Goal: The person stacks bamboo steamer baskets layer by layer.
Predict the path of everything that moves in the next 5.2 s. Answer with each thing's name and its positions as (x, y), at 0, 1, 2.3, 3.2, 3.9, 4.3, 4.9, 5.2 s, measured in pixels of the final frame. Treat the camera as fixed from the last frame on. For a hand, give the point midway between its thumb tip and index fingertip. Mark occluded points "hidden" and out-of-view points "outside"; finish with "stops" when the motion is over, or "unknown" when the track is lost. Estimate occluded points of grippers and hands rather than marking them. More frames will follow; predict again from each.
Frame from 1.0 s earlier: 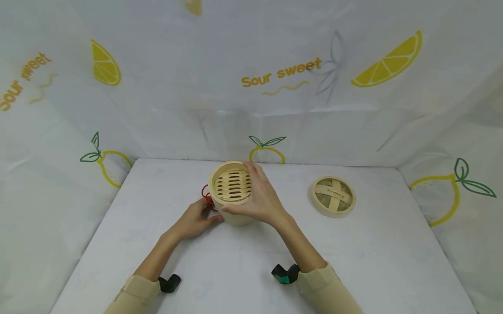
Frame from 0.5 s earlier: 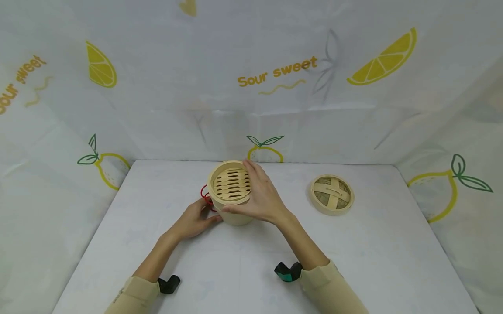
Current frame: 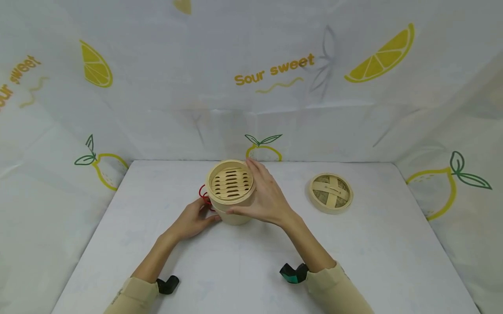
right hand: (242, 185) (288, 182) (334, 188) (342, 189) stops

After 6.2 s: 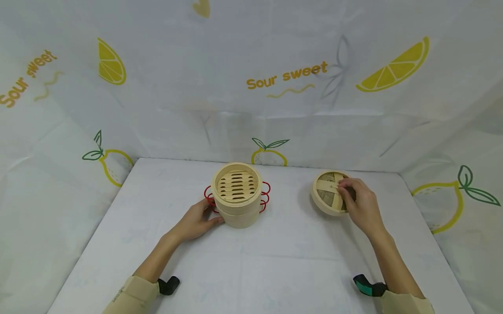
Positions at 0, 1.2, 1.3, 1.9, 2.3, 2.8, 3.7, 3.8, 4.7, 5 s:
round woven bamboo steamer lid: (335, 192) (328, 183) (327, 182) (315, 179) (303, 175) (290, 176) (264, 176) (263, 175) (247, 175) (244, 174)
right hand: (347, 188) (341, 180) (339, 180) (329, 178) (316, 175) (303, 175) (277, 174) (275, 173) (259, 172) (254, 171)

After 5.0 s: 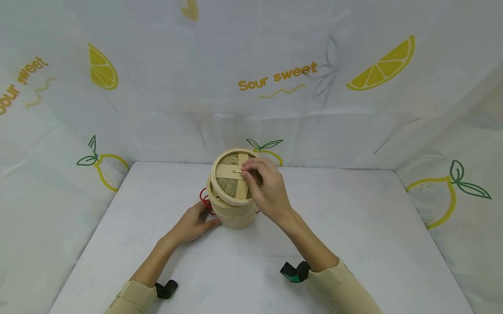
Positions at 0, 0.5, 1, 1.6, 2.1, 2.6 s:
right hand: (248, 172) (241, 173) stops

